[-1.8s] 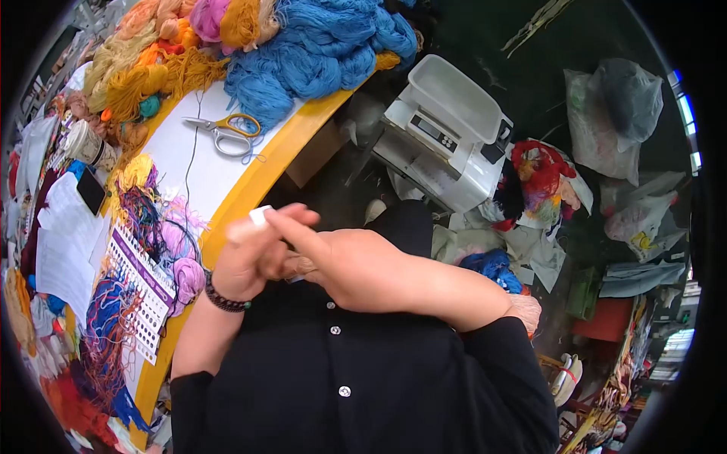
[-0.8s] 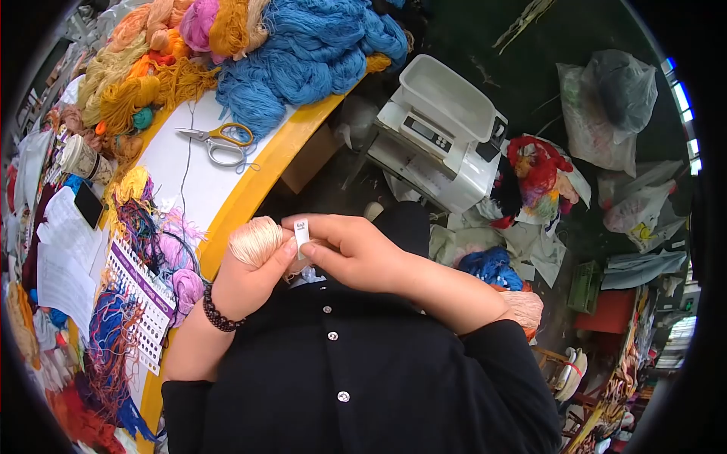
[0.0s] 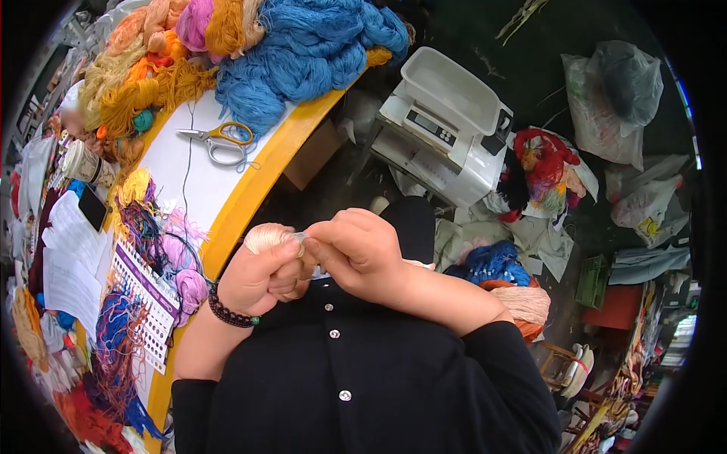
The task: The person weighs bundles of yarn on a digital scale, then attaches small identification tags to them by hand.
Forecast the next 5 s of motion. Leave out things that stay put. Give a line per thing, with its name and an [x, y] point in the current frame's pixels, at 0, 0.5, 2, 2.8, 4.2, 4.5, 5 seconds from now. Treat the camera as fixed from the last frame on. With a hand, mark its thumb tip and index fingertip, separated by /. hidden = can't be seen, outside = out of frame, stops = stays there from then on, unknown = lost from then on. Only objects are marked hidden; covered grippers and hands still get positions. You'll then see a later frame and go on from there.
peach yarn bundle: [268, 238] [262, 241] [312, 248] [310, 249] [303, 231] [337, 207] [341, 216]
left hand: [293, 241]/[297, 258] [297, 242]/[300, 246] [285, 245]/[288, 251] [260, 218]/[306, 204] [148, 217]/[152, 225] [125, 200]/[130, 198] [269, 184]/[303, 189]
right hand: [312, 241]/[312, 238] [313, 240]/[311, 230] [436, 194]/[431, 189] [371, 244]/[366, 230] [441, 201]/[429, 214] [529, 175]/[524, 185] [384, 181]/[370, 177]

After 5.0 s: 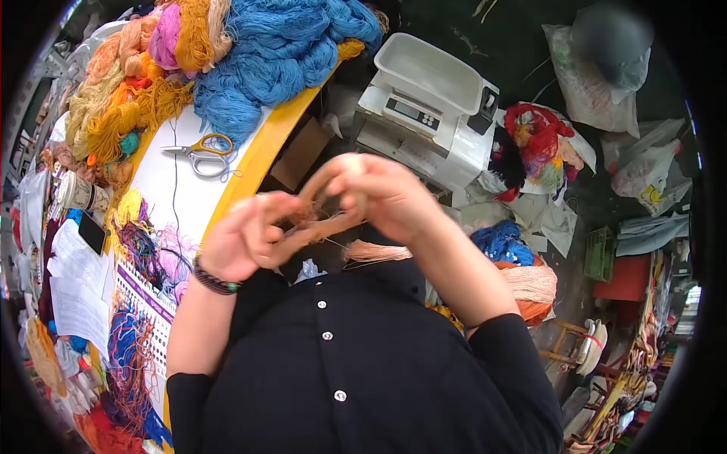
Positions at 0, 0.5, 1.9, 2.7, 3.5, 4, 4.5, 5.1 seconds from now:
peach yarn bundle: [312, 216] [257, 152] [266, 144] [247, 221] [258, 231] [258, 236] [304, 224] [301, 210]
left hand: [242, 192]/[275, 193] [243, 150]/[253, 73] [132, 93]/[154, 55] [248, 218]/[265, 188] [253, 216]/[270, 208] [258, 220]/[274, 218] [98, 223]/[99, 227] [117, 207]/[119, 208]
right hand: [350, 176]/[338, 174] [292, 250]/[283, 201] [440, 155]/[433, 153] [263, 226]/[259, 227] [281, 222]/[273, 226] [290, 215]/[278, 220] [504, 173]/[500, 192] [513, 159]/[512, 171]

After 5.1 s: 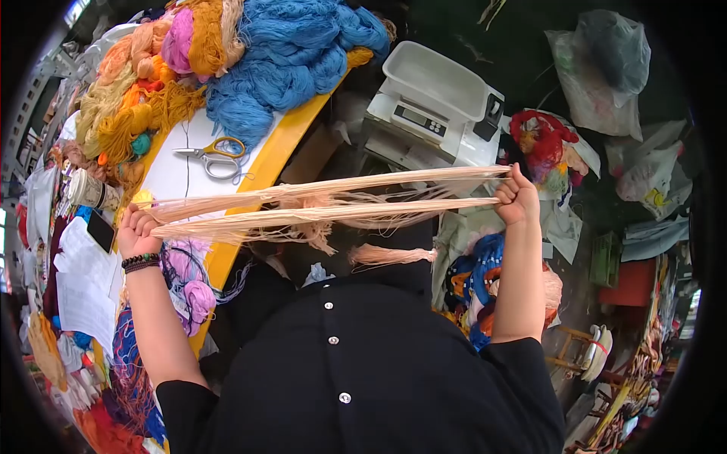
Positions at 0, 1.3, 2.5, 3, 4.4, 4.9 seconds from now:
peach yarn bundle: [312, 211] [389, 237] [338, 198] [380, 209] [370, 205] [298, 222]
left hand: [128, 205]/[131, 206] [373, 230]/[371, 224] [114, 176]/[118, 184] [146, 175]/[156, 170] [210, 152]/[213, 154] [116, 177]/[124, 177]
right hand: [517, 163]/[516, 175] [414, 239]/[423, 240] [563, 182]/[556, 176] [576, 199]/[573, 197] [516, 196]/[512, 205] [583, 228]/[576, 232]

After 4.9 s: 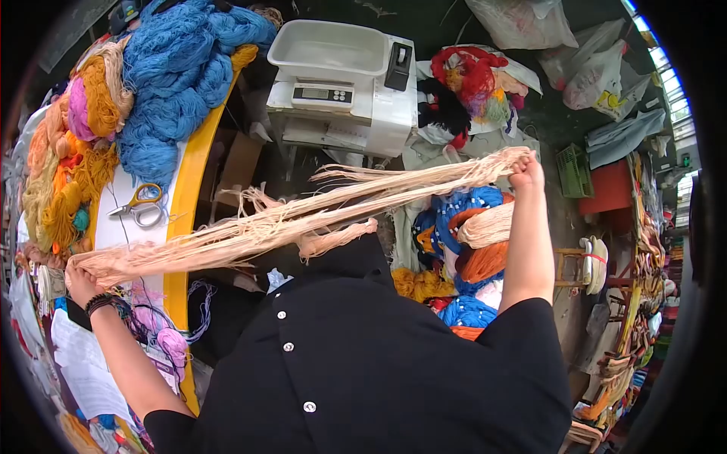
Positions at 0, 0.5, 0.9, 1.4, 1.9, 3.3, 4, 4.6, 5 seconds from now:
peach yarn bundle: [210, 247] [133, 265] [194, 215] [254, 244] [228, 264] [213, 237] [214, 231] [205, 232] [194, 247]
thin peach yarn bundle: [437, 179] [492, 186] [473, 146] [383, 31] [332, 8] [313, 51] [313, 51] [275, 69] [215, 159]
left hand: [69, 261]/[75, 258] [74, 223]/[79, 215] [104, 221]/[129, 193] [212, 248]/[223, 257] [190, 261]/[207, 247] [226, 224]/[239, 209] [229, 228]/[240, 212] [208, 227]/[217, 207] [211, 241]/[215, 210]
right hand: [535, 149]/[528, 155] [528, 171]/[531, 172] [559, 84]/[543, 86] unknown

